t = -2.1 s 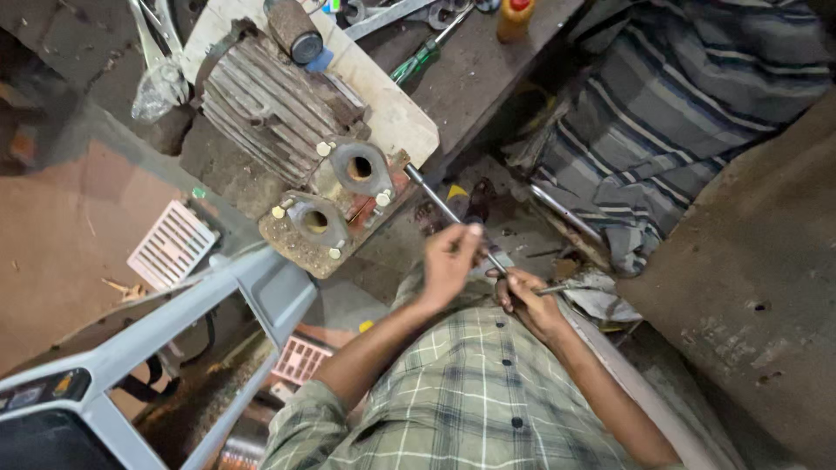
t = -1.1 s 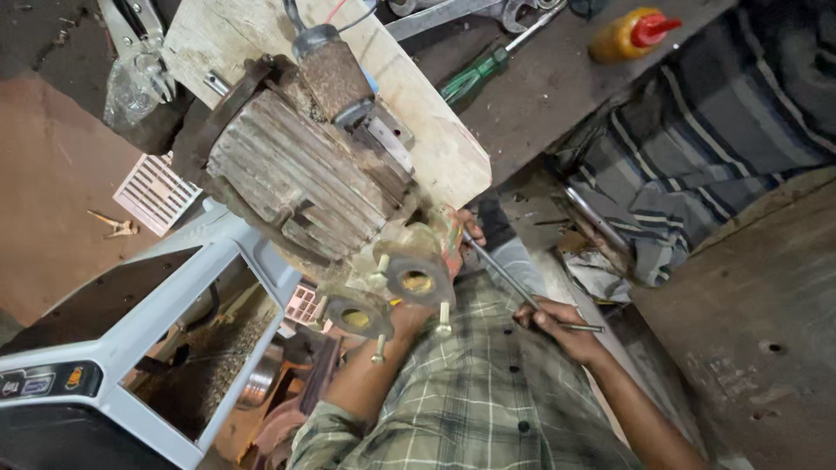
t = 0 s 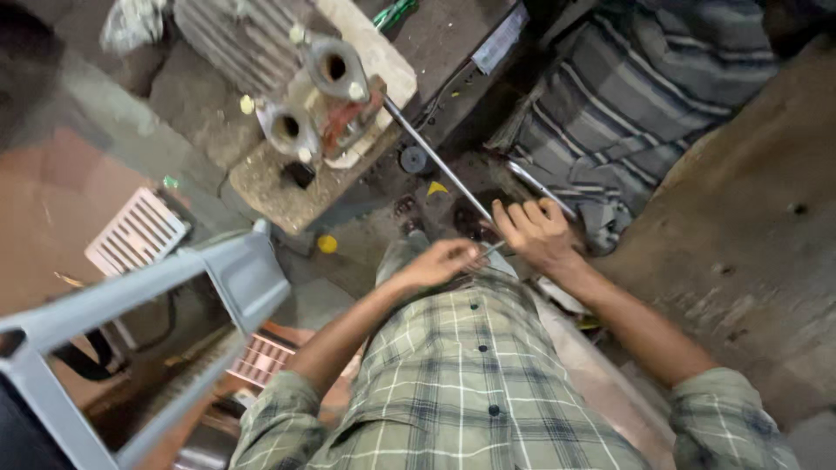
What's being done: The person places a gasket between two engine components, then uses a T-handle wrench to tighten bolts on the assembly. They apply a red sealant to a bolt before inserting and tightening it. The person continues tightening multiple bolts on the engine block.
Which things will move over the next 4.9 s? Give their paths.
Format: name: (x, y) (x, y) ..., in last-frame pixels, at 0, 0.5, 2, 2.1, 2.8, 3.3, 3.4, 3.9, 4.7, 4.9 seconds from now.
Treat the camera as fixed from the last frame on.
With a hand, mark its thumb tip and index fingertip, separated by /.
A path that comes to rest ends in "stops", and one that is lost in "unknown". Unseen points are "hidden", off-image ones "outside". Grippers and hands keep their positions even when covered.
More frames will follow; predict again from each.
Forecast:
metal T-handle socket wrench: (444, 168) (441, 156) (434, 147) (434, 148) (442, 160) (437, 150) stops
left hand: (474, 246)/(483, 250) (495, 229)/(497, 249) (547, 207)/(527, 209) (543, 215)/(522, 209) (499, 231)/(488, 239) (492, 223)/(488, 230) (495, 218)/(492, 222) (529, 226)/(494, 216) (540, 227)/(527, 217) (556, 198)/(530, 212)
right hand: (488, 221)/(496, 201) (480, 225)/(508, 215) (486, 208)/(463, 209) (485, 207)/(462, 206) (510, 217)/(518, 160) (496, 224)/(466, 200) (497, 227)/(472, 201) (477, 207)/(479, 163) (479, 223)/(476, 208) (473, 226)/(472, 218)

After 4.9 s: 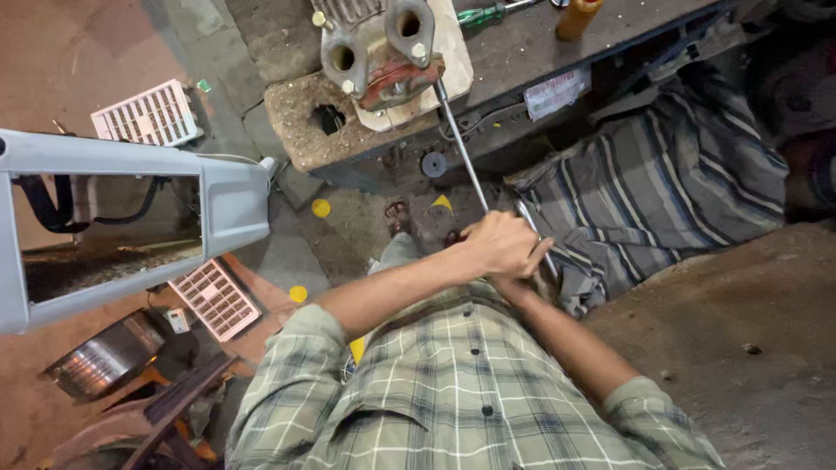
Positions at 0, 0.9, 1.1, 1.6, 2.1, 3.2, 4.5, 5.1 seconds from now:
left hand: (550, 246)/(521, 250) (487, 249)/(475, 260) (487, 246)/(476, 259) (489, 257)/(476, 257) (509, 262)/(508, 238) (472, 239)/(472, 237) (494, 277)/(488, 260) (535, 262)/(519, 261)
right hand: (465, 241)/(467, 234) (505, 225)/(502, 195) (493, 259)/(498, 210) (467, 234)/(484, 202) (469, 248)/(482, 207) (475, 233)/(481, 201) (475, 230)/(486, 199) (468, 239)/(468, 227)

